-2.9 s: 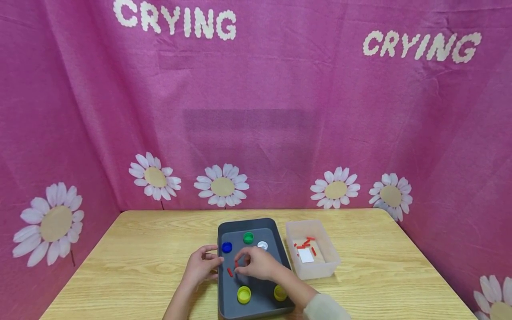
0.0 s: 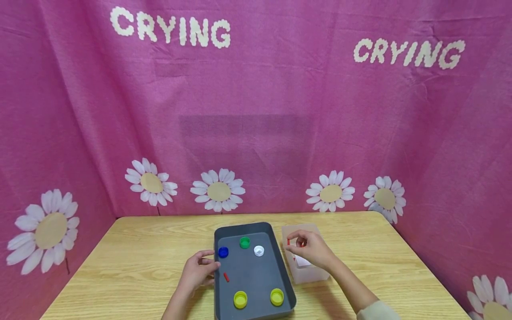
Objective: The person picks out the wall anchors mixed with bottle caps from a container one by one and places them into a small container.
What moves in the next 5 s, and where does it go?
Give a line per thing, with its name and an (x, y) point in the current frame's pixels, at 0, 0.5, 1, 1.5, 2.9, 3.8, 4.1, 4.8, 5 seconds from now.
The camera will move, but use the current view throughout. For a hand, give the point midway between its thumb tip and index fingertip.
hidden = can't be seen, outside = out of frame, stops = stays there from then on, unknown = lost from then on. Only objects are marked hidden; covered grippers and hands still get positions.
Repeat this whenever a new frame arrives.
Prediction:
red wall anchor: (289, 242) (297, 243) (298, 257) stops
right hand: (289, 241) (298, 242) (299, 242) (300, 242) (281, 240) (255, 249) (251, 252) (239, 264) (237, 267)

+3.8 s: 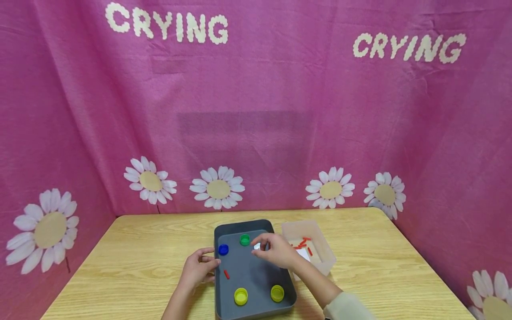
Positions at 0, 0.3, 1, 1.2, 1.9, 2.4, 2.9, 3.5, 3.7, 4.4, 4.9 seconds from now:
red wall anchor: (226, 274) (226, 274) (226, 274) (226, 274) (226, 273) (226, 274) (225, 275) (232, 268) (236, 265) (251, 259) (264, 251)
right hand: (255, 246) (251, 249) (239, 262) (237, 265) (231, 271) (232, 273) (234, 271) (240, 266) (243, 263) (259, 256) (271, 248)

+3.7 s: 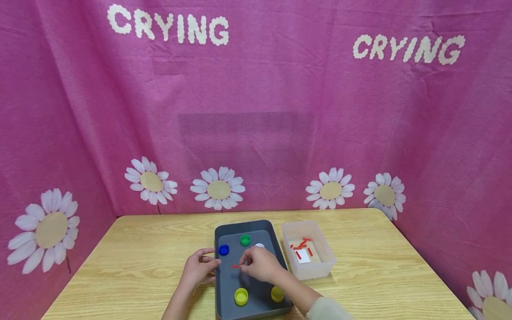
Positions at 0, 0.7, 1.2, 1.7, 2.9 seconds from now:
red wall anchor: (237, 266) (252, 260) (264, 251) (278, 243) (308, 240)
right hand: (244, 263) (260, 256) (271, 249) (286, 242) (313, 238)

